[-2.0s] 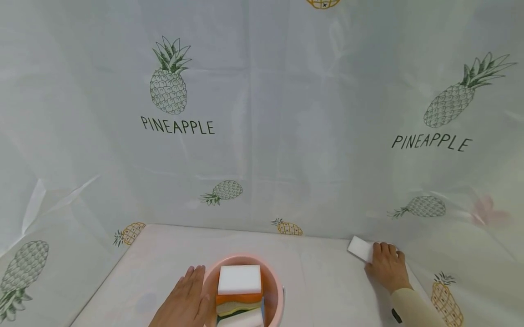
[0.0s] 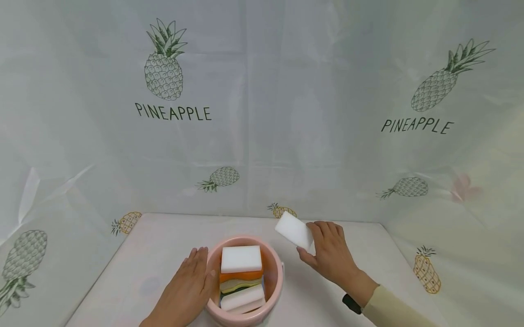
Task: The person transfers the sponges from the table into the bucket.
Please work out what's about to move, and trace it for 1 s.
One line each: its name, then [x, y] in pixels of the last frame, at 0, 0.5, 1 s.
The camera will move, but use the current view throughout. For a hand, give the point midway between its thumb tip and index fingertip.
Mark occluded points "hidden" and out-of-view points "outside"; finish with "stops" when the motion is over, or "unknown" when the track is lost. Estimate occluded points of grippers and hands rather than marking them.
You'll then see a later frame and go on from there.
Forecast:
white rectangular sponge: [295, 231] [251, 264] [239, 288]
right hand: [307, 241] [264, 270] [251, 290]

